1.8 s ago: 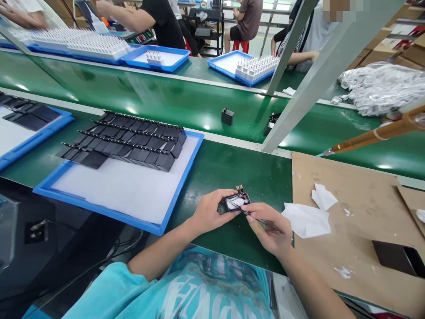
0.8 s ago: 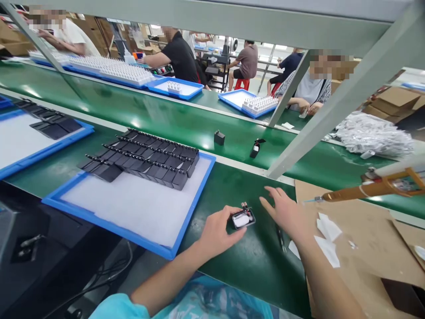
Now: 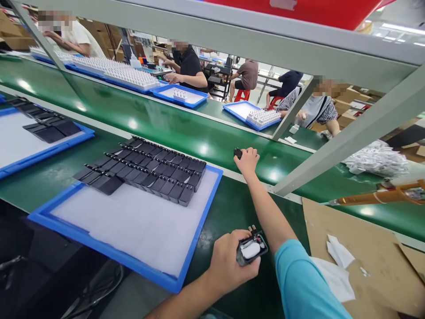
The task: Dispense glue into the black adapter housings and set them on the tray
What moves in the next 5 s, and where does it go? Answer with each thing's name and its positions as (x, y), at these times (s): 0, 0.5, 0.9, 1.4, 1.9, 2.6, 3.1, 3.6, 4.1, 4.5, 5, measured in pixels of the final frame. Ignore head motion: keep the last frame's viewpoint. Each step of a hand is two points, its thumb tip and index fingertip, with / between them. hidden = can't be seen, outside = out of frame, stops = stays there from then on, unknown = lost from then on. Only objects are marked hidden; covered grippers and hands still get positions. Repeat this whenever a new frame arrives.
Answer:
black adapter housing: (252, 249) (244, 233) (244, 235) (249, 232) (258, 235) (256, 241) (255, 242) (261, 241) (258, 236) (257, 243) (259, 242)
black adapter housing: (238, 153) (245, 166) (266, 216) (257, 216) stops
black adapter housing: (277, 173) (255, 163) (269, 206) (267, 209) stops
white tissue: (335, 279) (335, 279) (335, 279) (326, 281) (330, 246) (274, 300) outside (269, 290) stops
left hand: (253, 256)/(250, 237) (245, 235)/(239, 223) (245, 238)/(239, 227) (249, 224)/(247, 217) (249, 230)/(253, 217) (252, 234)/(255, 226) (254, 232)/(253, 225) (256, 233)/(260, 225) (252, 236)/(251, 219) (250, 244)/(247, 230) (254, 239)/(256, 233)
right hand: (235, 155)/(239, 153) (247, 167)/(249, 161) (260, 218)/(262, 209) (320, 268)/(314, 255) (314, 241)/(306, 231) outside outside (275, 293)/(262, 284) (275, 296)/(261, 285) stops

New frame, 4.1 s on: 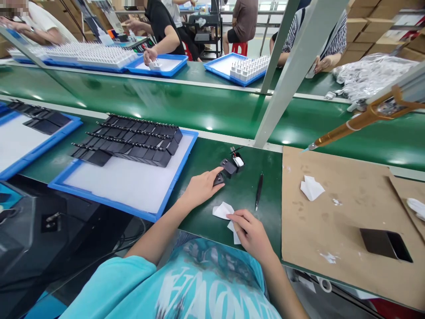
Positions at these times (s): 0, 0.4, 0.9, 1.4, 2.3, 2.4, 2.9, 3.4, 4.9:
black adapter housing: (218, 180) (217, 186) (214, 183) (217, 184) (179, 178) (171, 175) (105, 158) (107, 162) (107, 162)
black adapter housing: (228, 167) (228, 167) (228, 167) (228, 167) (228, 167) (228, 167) (228, 167) (228, 167) (211, 201)
white tissue: (226, 215) (227, 215) (228, 215) (226, 214) (216, 217) (220, 215) (246, 247) stops
gold glue dispenser: (354, 125) (354, 125) (354, 125) (354, 125) (354, 125) (354, 125) (354, 125) (354, 125) (267, 191)
left hand: (222, 184)/(222, 171) (219, 190)/(219, 180) (220, 184)/(224, 181) (221, 189)/(217, 181) (175, 172)/(188, 163) (169, 173)/(172, 162) (113, 160)/(104, 148) (212, 177)/(208, 150) (216, 212)/(214, 194)
right hand: (237, 223)/(225, 216) (237, 224)/(226, 218) (237, 224)/(226, 217) (237, 223)/(226, 216) (245, 214)/(238, 208) (249, 213)/(243, 206) (270, 198)/(271, 187) (327, 140)/(377, 124) (252, 190)/(252, 169)

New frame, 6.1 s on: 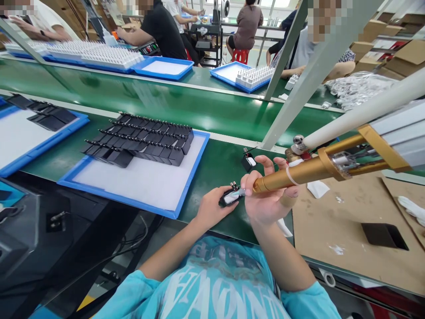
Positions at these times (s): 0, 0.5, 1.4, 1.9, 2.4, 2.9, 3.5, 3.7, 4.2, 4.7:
black adapter housing: (230, 197) (232, 197) (226, 194) (228, 195) (225, 195) (231, 187) (242, 201) (242, 200) (242, 200) (245, 209)
gold glue dispenser: (296, 175) (296, 174) (329, 179) (332, 178) (340, 167) (337, 134) stops
left hand: (235, 202)/(233, 188) (238, 202)/(236, 187) (232, 195)/(234, 188) (234, 198)/(235, 187) (231, 197)/(237, 188) (231, 190)/(236, 176) (235, 190)/(242, 188) (239, 191)/(245, 189) (231, 185)/(238, 187) (227, 184)/(233, 185)
right hand: (298, 185)/(276, 161) (302, 185)/(278, 163) (332, 189)/(310, 174) (327, 187)/(310, 174) (325, 176)/(325, 169) (300, 179)/(324, 165) (247, 208)/(241, 197) (247, 209)/(239, 198) (247, 211)/(245, 198) (247, 217)/(240, 205)

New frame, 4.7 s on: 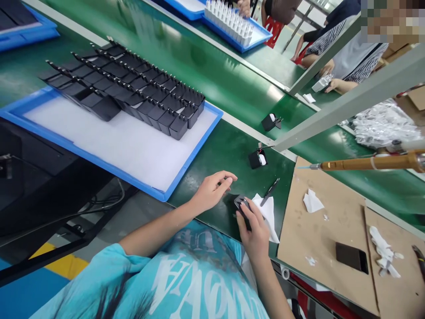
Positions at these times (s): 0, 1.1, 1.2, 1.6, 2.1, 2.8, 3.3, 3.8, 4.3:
black adapter housing: (242, 206) (239, 208) (244, 206) (239, 204) (240, 202) (161, 152) (137, 130) (133, 121) (109, 107)
black adapter housing: (270, 122) (270, 122) (270, 122) (270, 122) (270, 122) (270, 122) (205, 82) (219, 84) (237, 171)
left hand: (233, 178)/(237, 180) (231, 175)/(234, 181) (229, 175)/(234, 180) (245, 212)/(255, 188) (246, 213)/(251, 188) (168, 161)/(164, 136) (138, 139)/(140, 114) (134, 130)/(127, 108) (116, 114)/(96, 90)
right hand: (242, 215)/(242, 203) (237, 217)/(238, 207) (244, 216)/(254, 205) (248, 201)/(235, 195) (245, 201)/(230, 196) (229, 172)/(225, 154) (201, 82)/(209, 72) (218, 86)/(221, 74) (245, 179)/(242, 156)

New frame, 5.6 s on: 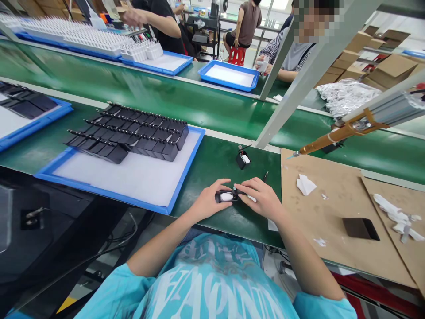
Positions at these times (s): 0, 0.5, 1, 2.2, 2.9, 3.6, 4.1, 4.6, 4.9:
gold glue dispenser: (332, 138) (332, 138) (332, 138) (298, 175) (297, 176) (290, 177) (302, 174) (312, 179) (314, 180)
left hand: (231, 204)/(231, 182) (229, 207)/(229, 183) (227, 205)/(226, 193) (229, 204)/(227, 191) (230, 204)/(226, 191) (235, 203)/(232, 189) (229, 199)/(227, 180) (225, 194)/(235, 185) (230, 196)/(236, 185)
right hand: (243, 196)/(233, 186) (238, 193)/(233, 191) (286, 150)/(293, 141) (300, 187)/(279, 165) (307, 190)/(280, 165) (299, 189)/(271, 165) (312, 188)/(285, 169) (313, 189)/(292, 172) (316, 191)/(294, 174)

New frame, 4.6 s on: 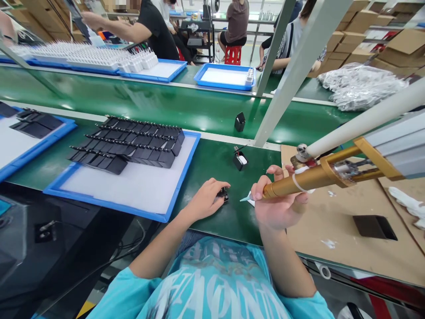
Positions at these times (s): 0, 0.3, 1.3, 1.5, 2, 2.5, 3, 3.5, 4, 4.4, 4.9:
black adapter housing: (222, 194) (224, 197) (214, 195) (200, 192) (125, 165) (124, 165) stops
black adapter housing: (240, 122) (240, 122) (240, 122) (240, 122) (240, 122) (240, 122) (197, 105) (211, 184) (210, 187) (213, 185) (215, 202)
gold glue dispenser: (302, 182) (306, 182) (308, 181) (308, 180) (306, 183) (307, 182) (315, 181) (312, 180) stops
left hand: (222, 198)/(232, 188) (227, 200)/(233, 188) (215, 190)/(218, 180) (195, 184)/(206, 177) (136, 166)/(130, 157) (174, 123)/(158, 102) (194, 119)/(188, 102) (203, 185)/(225, 174) (207, 175)/(217, 172) (219, 190)/(219, 185) (221, 189)/(226, 182)
right hand: (307, 191)/(284, 173) (311, 193)/(287, 175) (311, 190)/(293, 172) (314, 191)/(296, 171) (314, 189)/(295, 169) (316, 196)/(296, 172) (319, 209)/(298, 173) (314, 199)/(300, 173) (308, 198)/(298, 174) (306, 197)/(297, 174) (304, 196)/(296, 175)

